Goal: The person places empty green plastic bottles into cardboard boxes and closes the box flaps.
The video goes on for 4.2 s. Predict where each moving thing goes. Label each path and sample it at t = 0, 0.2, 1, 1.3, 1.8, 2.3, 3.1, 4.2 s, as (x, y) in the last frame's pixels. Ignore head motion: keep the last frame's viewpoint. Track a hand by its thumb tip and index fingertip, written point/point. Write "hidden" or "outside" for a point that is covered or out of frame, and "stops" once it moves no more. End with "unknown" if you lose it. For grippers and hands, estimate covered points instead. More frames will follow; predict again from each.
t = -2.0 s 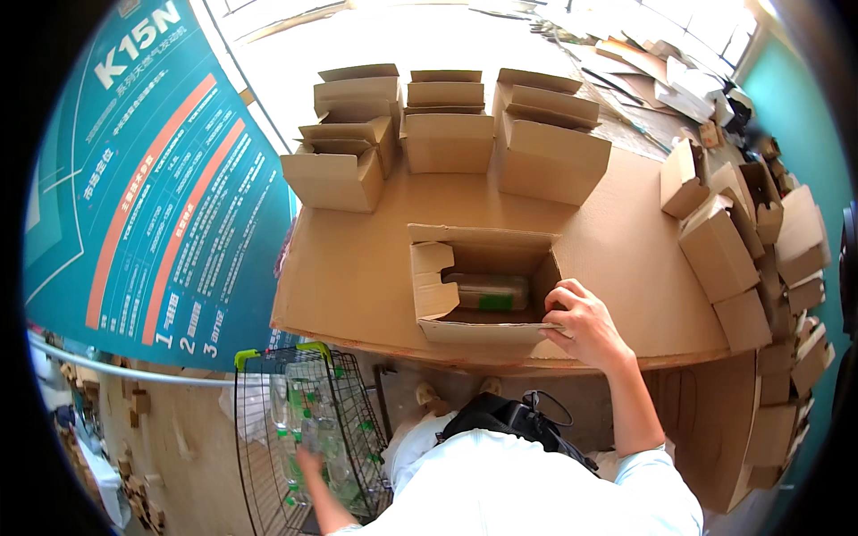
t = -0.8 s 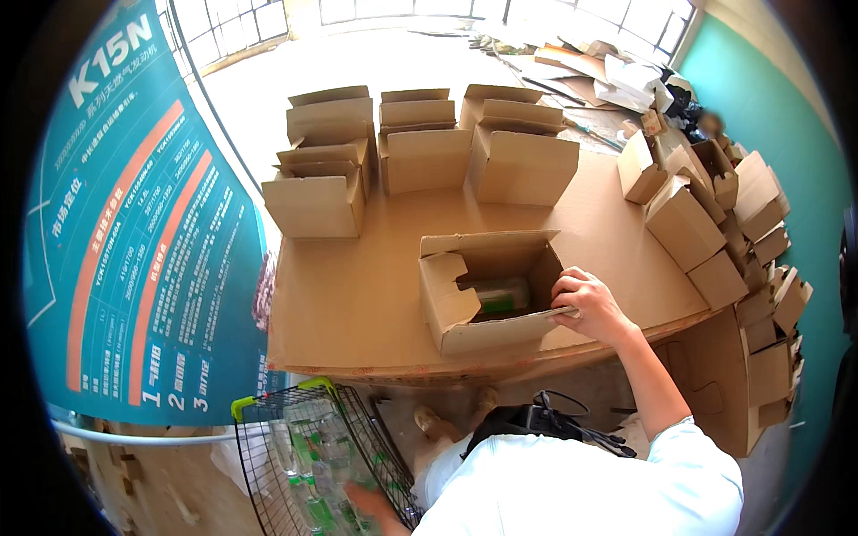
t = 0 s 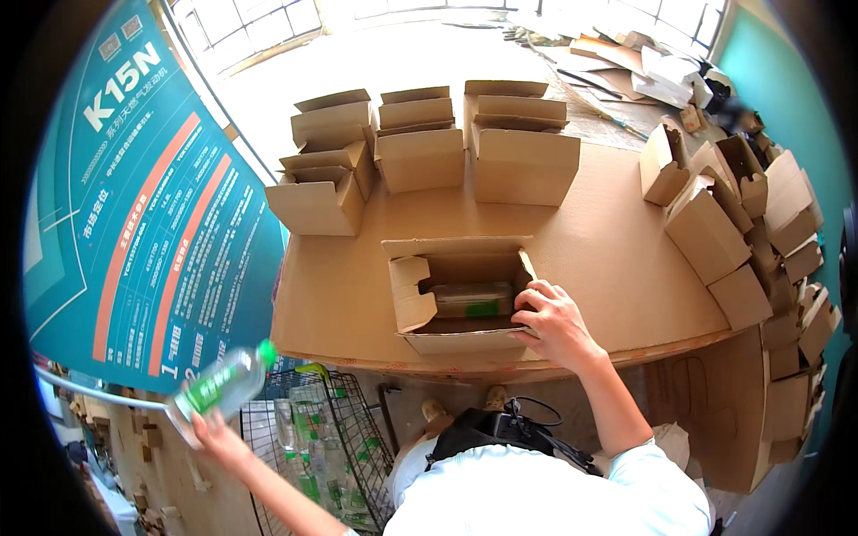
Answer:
wide brown cardboard box: (463, 296) (473, 292) (479, 287) (471, 291) (466, 304) (469, 297) (434, 242) (416, 192)
clear bottle with green cap: (224, 382) (360, 269) (480, 306) (465, 288) hidden hidden hidden hidden
left hand: (192, 416)/(178, 397) (348, 286)/(313, 225) (486, 320)/(481, 309) (407, 334)/(400, 293) (427, 323)/(418, 264) (439, 343)/(421, 270) (394, 287)/(388, 230) (365, 218)/(372, 171)
right hand: (514, 337)/(517, 323) (525, 332)/(530, 319) (520, 343)/(526, 300) (520, 326)/(532, 265) (493, 326)/(493, 283) (523, 344)/(536, 279) (494, 276)/(480, 224) (473, 278)/(461, 239)

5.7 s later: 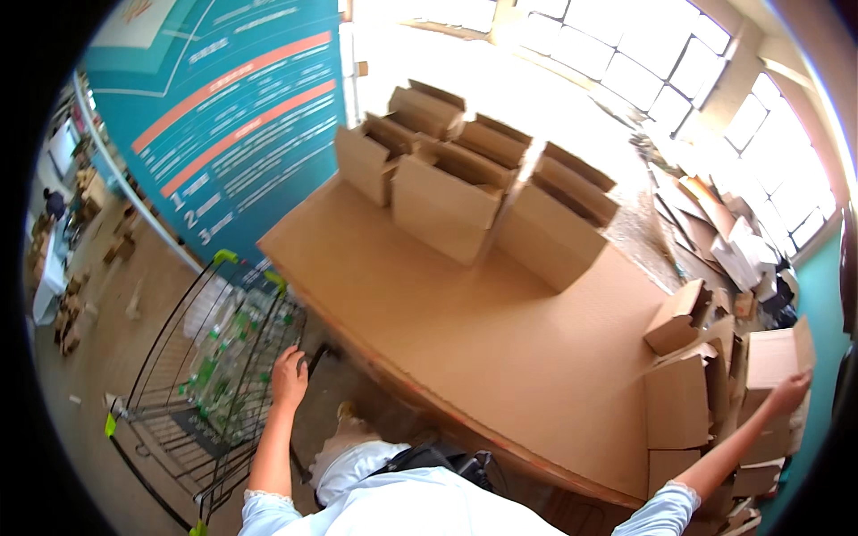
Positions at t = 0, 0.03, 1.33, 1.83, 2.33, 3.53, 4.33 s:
small narrow cardboard box: (779, 368) (776, 355) (394, 298) (401, 316) (406, 323) (393, 311) (479, 330)
clear bottle with green cap: hidden hidden hidden (209, 289) (405, 328) hidden hidden
left hand: (303, 364)/(300, 353) (297, 368)/(294, 357) (238, 407)/(220, 386) (216, 301)/(211, 268) (388, 347)/(406, 315) (369, 323)/(389, 275) (438, 339)/(484, 315)
right hand: (802, 373)/(809, 368) (803, 368)/(809, 364) (443, 362)/(436, 346) (456, 371)/(457, 369) (430, 376)/(433, 372) (421, 354)/(437, 307) (479, 381)/(501, 329)

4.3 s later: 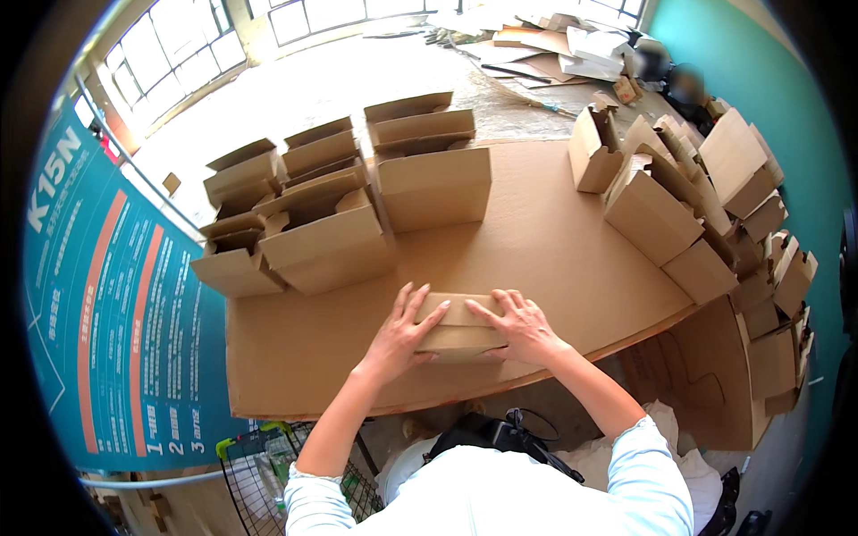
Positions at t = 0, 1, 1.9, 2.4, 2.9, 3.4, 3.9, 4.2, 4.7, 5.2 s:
small narrow cardboard box: (459, 326) (490, 131) (504, 136) stops
small narrow cardboard box: (595, 149) (595, 149) (542, 236) (385, 359) (387, 359) (396, 371) (419, 373) (425, 364) (426, 368) (419, 370)
clear bottle with green cap: hidden hidden hidden hidden hidden hidden (290, 391) (434, 353) (436, 364) (414, 377)
left hand: (431, 353)/(448, 304) (459, 363)/(454, 334) (454, 356)/(449, 332) (316, 514)/(304, 511) (386, 522)/(365, 522) (324, 530)/(314, 531) (342, 423)/(302, 350) (424, 383)/(414, 339) (415, 379)/(411, 366) (393, 410)/(367, 367)
right hand: (492, 352)/(471, 300) (478, 139)/(504, 127) (563, 282)/(571, 274) (452, 366)/(437, 364) (451, 366)/(439, 361) (466, 387)/(445, 381) (486, 377)/(461, 376) (489, 379)/(472, 378) (472, 385)/(468, 382) (485, 372)/(490, 338)

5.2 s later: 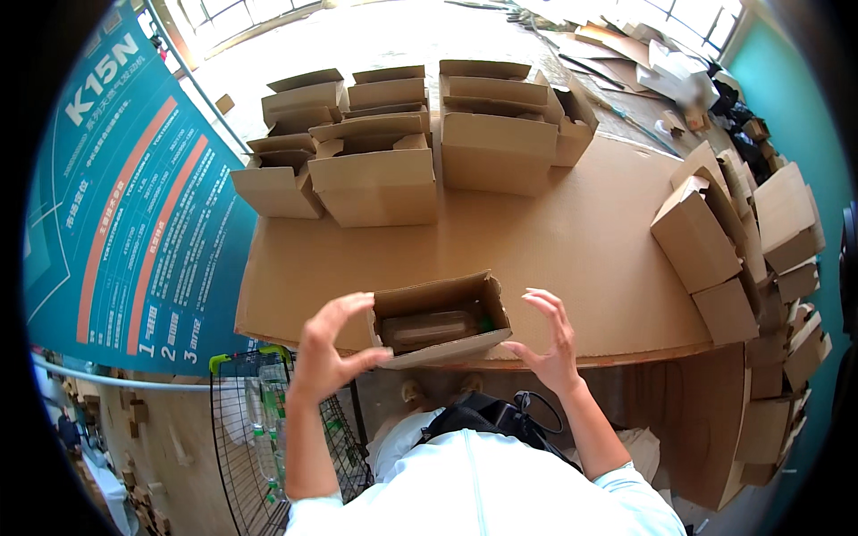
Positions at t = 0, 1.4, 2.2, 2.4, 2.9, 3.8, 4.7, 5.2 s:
small narrow cardboard box: (438, 322) (472, 298) (560, 179) (561, 178) (562, 188) stops
large brown cardboard box: (697, 236) (697, 236) (697, 236) (697, 228) (642, 280) (423, 291) (432, 296) (424, 306)
left hand: (401, 357)/(386, 307) (440, 334)/(456, 283) (556, 202)/(539, 166) (558, 203)/(540, 163) (509, 288)/(491, 256) (336, 448)/(311, 438) (324, 436)/(305, 430) (297, 444)/(266, 445)
right hand: (502, 343)/(517, 308) (498, 350)/(510, 309) (695, 270)/(721, 243) (695, 254)/(708, 227) (642, 330)/(650, 325) (462, 361)/(465, 348) (500, 353)/(504, 348) (503, 359)/(505, 356)

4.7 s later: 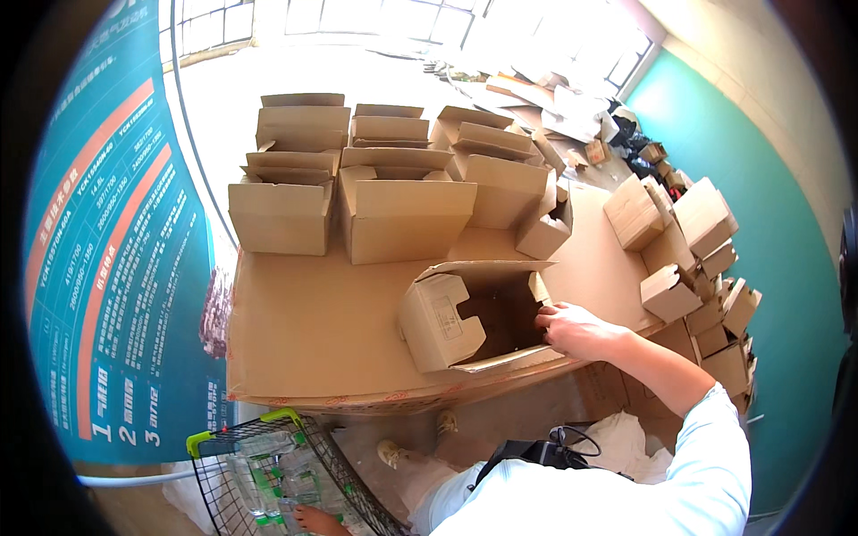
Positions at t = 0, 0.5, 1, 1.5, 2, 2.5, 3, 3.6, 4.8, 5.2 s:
large brown cardboard box: (476, 316) (484, 323) (495, 323) (507, 334) (501, 311) (474, 314) (474, 314) (471, 314) (516, 305) (526, 309)
clear bottle with green cap: hidden hidden (402, 414) (472, 350) (471, 327) stops
clear bottle with green cap: hidden hidden hidden hidden hidden hidden hidden hidden (519, 280) (460, 346)
left hand: (323, 506)/(299, 504) (303, 521)/(269, 531) (402, 470)/(297, 371) (463, 367)/(460, 338) (470, 328)/(465, 321) (322, 493)/(305, 490) (377, 524)/(362, 524) (363, 520)/(351, 521) (527, 313)/(501, 263) (447, 372)/(442, 336)
right hand: (555, 346)/(556, 342) (564, 348)/(565, 345) (546, 352)/(549, 346) (542, 374)/(541, 369) (543, 350)/(542, 344) (548, 339)/(549, 330) (552, 345)/(549, 333) (547, 340)/(547, 330) (529, 349)/(532, 338) (524, 357)/(529, 349)

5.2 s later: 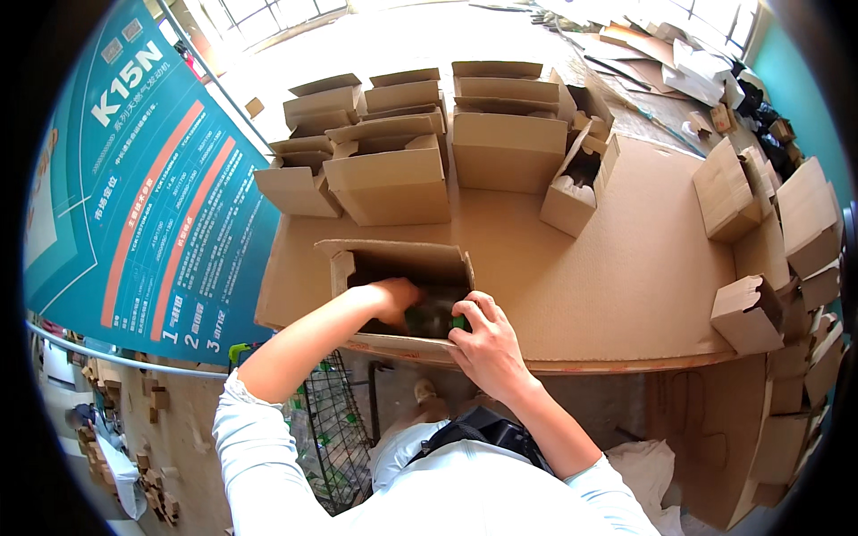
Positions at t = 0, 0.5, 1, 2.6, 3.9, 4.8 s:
large brown cardboard box: (399, 299) (400, 291) (395, 300) (293, 229) stops
small brown cardboard box: (747, 315) (747, 315) (747, 315) (747, 315) (738, 326) (422, 289)
clear bottle with green cap: (429, 318) (397, 321) hidden hidden hidden hidden
left hand: (404, 339)/(420, 304) (362, 332)/(356, 290) (372, 309)/(326, 247) (266, 252)/(272, 203) (443, 344)/(446, 329) (312, 444)/(301, 436)
right hand: (452, 349)/(458, 343) (459, 350)/(470, 310) (450, 298)/(448, 250) (330, 259)/(316, 206) (733, 338)/(732, 335) (442, 315)/(432, 302)

